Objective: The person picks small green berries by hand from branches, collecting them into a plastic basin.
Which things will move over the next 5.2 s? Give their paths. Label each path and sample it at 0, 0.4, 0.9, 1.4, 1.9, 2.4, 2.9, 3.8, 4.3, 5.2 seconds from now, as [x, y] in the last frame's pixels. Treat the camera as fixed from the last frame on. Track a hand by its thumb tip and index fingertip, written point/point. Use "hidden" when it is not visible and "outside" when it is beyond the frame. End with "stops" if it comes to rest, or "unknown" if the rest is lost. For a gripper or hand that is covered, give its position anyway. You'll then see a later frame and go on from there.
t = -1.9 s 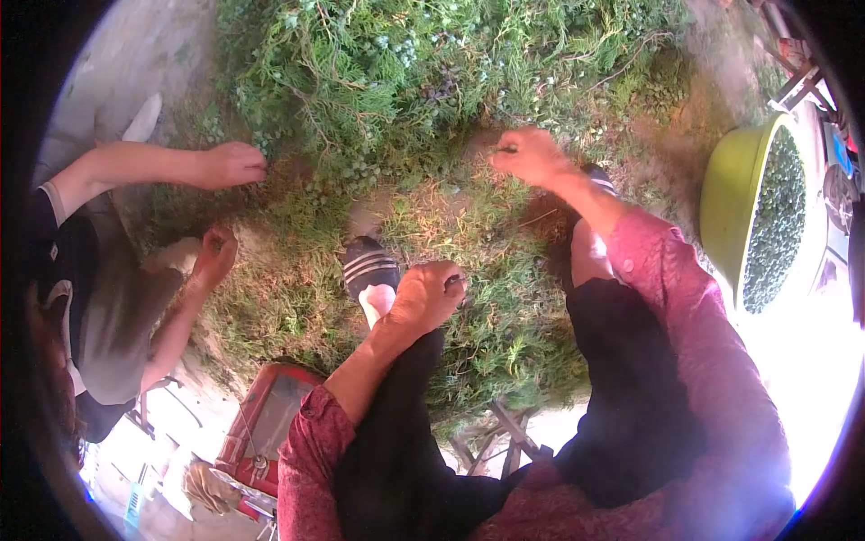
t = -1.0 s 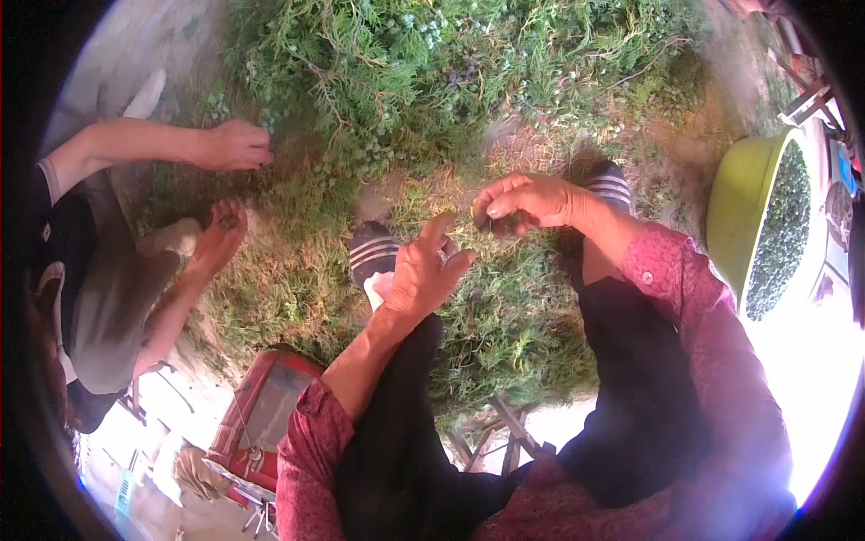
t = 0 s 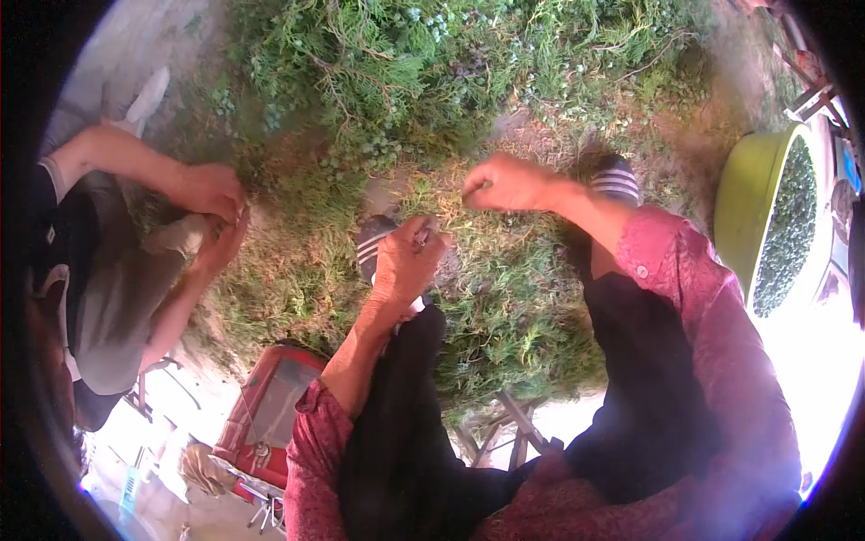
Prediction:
handful of small green berries: [476, 191] [477, 212] [514, 213] [527, 223] [608, 194] [722, 377] hidden hidden hidden hidden
handful of small green berries: hidden hidden hidden hidden hidden hidden hidden hidden [627, 141] [515, 208]
left hand: [443, 241]/[431, 225] [444, 239]/[434, 225] [455, 237]/[444, 224] [514, 255]/[499, 207] [524, 260]/[522, 255] [507, 257]/[505, 250] [512, 261]/[507, 254] [501, 265]/[495, 259] [501, 269]/[523, 226] [468, 275]/[470, 250]
right hand: [467, 203]/[469, 204] [476, 227]/[479, 226] [517, 222]/[518, 215] [529, 224]/[516, 229] [604, 201]/[592, 205] [716, 388]/[722, 370] [566, 144]/[562, 124] [599, 141]/[604, 127] [625, 124]/[623, 126] [523, 215]/[528, 205]

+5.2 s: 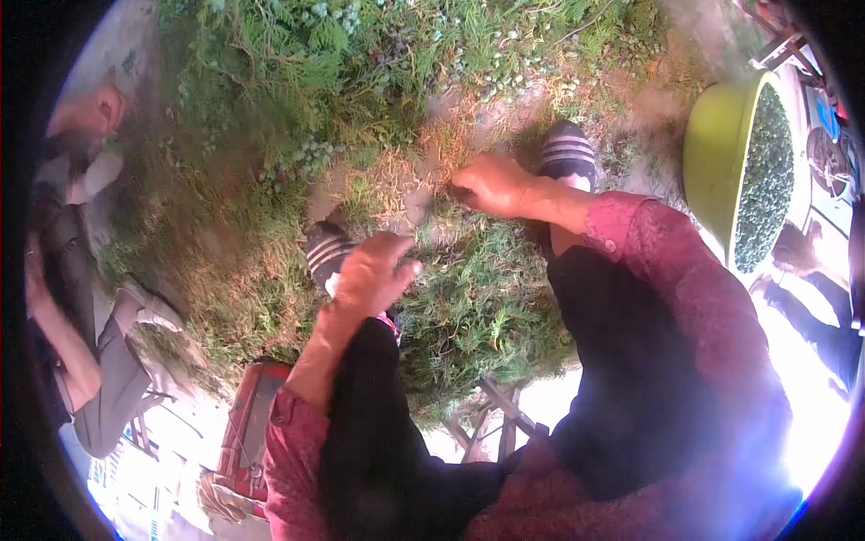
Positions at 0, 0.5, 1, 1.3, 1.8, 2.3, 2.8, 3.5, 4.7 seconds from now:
handful of small green berries: [459, 192] [556, 140] [601, 134] [630, 147] [642, 143] [597, 89] [588, 87] [575, 86] [630, 108]
left hand: [417, 270]/[416, 243] [352, 246]/[344, 227] [333, 230]/[328, 215] [344, 218]/[337, 205] [345, 215]/[336, 203] [364, 226]/[361, 219] [366, 232]/[361, 221] [391, 229]/[387, 217] [399, 227]/[392, 214]
right hand: [469, 198]/[473, 187] [562, 137]/[549, 143] [607, 118]/[608, 127] [631, 127]/[635, 141] [645, 122]/[648, 136] [581, 92]/[588, 83] [578, 94]/[582, 95] [564, 88]/[571, 75] [632, 89]/[626, 91]

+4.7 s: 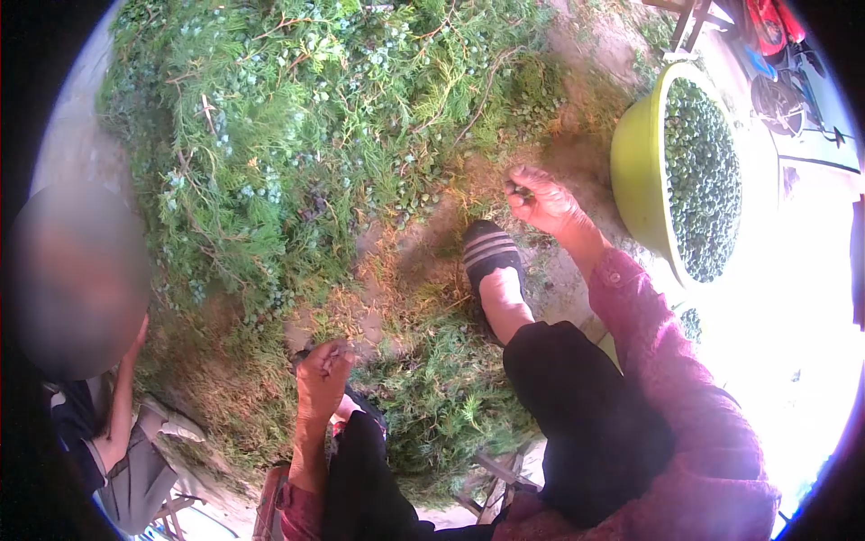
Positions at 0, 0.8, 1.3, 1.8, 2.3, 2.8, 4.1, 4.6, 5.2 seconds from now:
handful of small green berries: [523, 193] [540, 169] [533, 192] [503, 156] [478, 152] [469, 171] [466, 178] [458, 175] [477, 181]
left hand: [349, 355]/[344, 345] [356, 359]/[350, 346] [358, 357]/[353, 347] [364, 356]/[360, 345] [360, 359]/[357, 347] [364, 362]/[358, 351] [368, 360]/[362, 350] [371, 361]/[365, 351] [376, 363]/[370, 352]
right hand: [520, 174]/[516, 177] [519, 176]/[526, 169] [529, 175]/[525, 177] [491, 164]/[498, 158] [475, 155]/[477, 142] [452, 164]/[452, 163] [456, 185]/[455, 169] [447, 182]/[452, 182] [464, 169]/[459, 166]

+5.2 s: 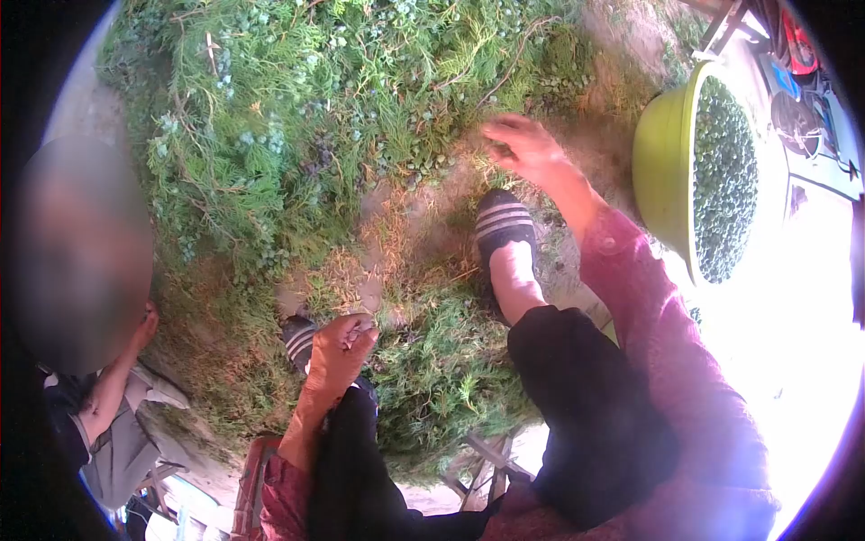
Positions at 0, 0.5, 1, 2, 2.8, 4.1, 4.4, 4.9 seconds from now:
handful of small green berries: [500, 146] [460, 136] [590, 240] hidden hidden hidden hidden hidden
left hand: [374, 335]/[368, 322] [357, 338]/[353, 326] [296, 380]/[290, 360] unknown
right hand: [488, 132]/[482, 129] [453, 141]/[453, 125] [604, 215]/[588, 216] [690, 402]/[703, 387] [662, 416]/[676, 401] [469, 170]/[463, 148] [442, 176]/[439, 162] [481, 188]/[480, 173]

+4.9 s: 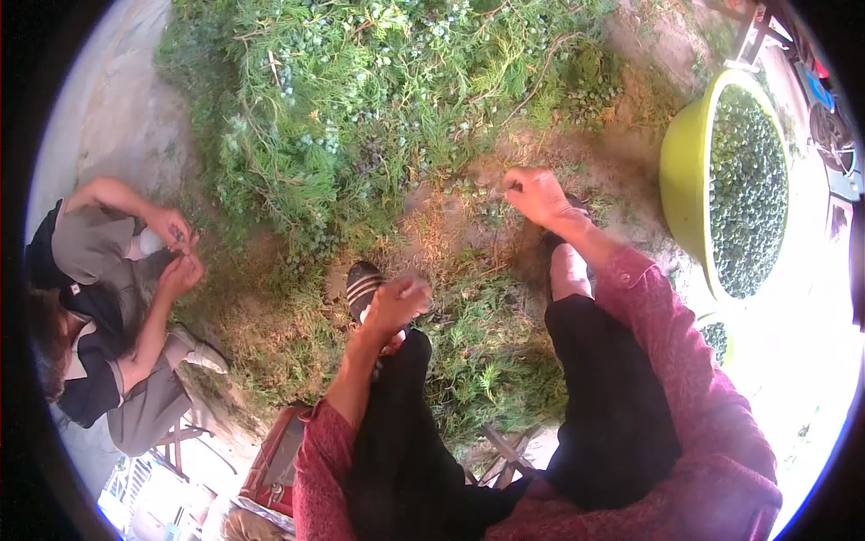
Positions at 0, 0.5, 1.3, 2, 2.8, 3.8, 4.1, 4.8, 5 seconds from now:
handful of small green berries: [514, 187] [509, 198] [503, 179] [470, 178] [491, 191] [490, 187] [473, 176] [465, 226] [479, 222]
left hand: [423, 289]/[423, 286] [477, 414]/[471, 407] [460, 345]/[452, 347] [456, 336]/[450, 339] stops
right hand: [509, 192]/[510, 178] [501, 210]/[500, 200] [491, 191]/[494, 180] [462, 188]/[467, 173] [479, 187]/[479, 185] [484, 196]/[489, 188] [466, 183]/[466, 177] [468, 235]/[464, 222] [473, 238]/[478, 235]

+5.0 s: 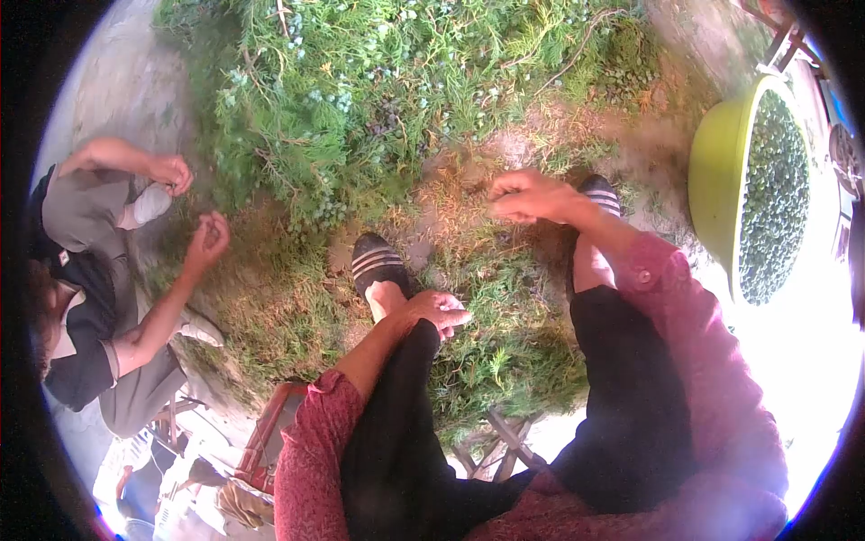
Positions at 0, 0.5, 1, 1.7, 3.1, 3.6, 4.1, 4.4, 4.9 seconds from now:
handful of small green berries: [506, 197] [481, 156] [457, 155] [462, 192] hidden hidden hidden hidden hidden
right hand: [498, 215]/[502, 211] [475, 166]/[483, 155] [455, 162]/[457, 160] [463, 195]/[467, 192] [551, 92]/[581, 56] [673, 231]/[674, 227] [628, 247]/[633, 232] [654, 228]/[648, 223] [601, 133]/[606, 126]

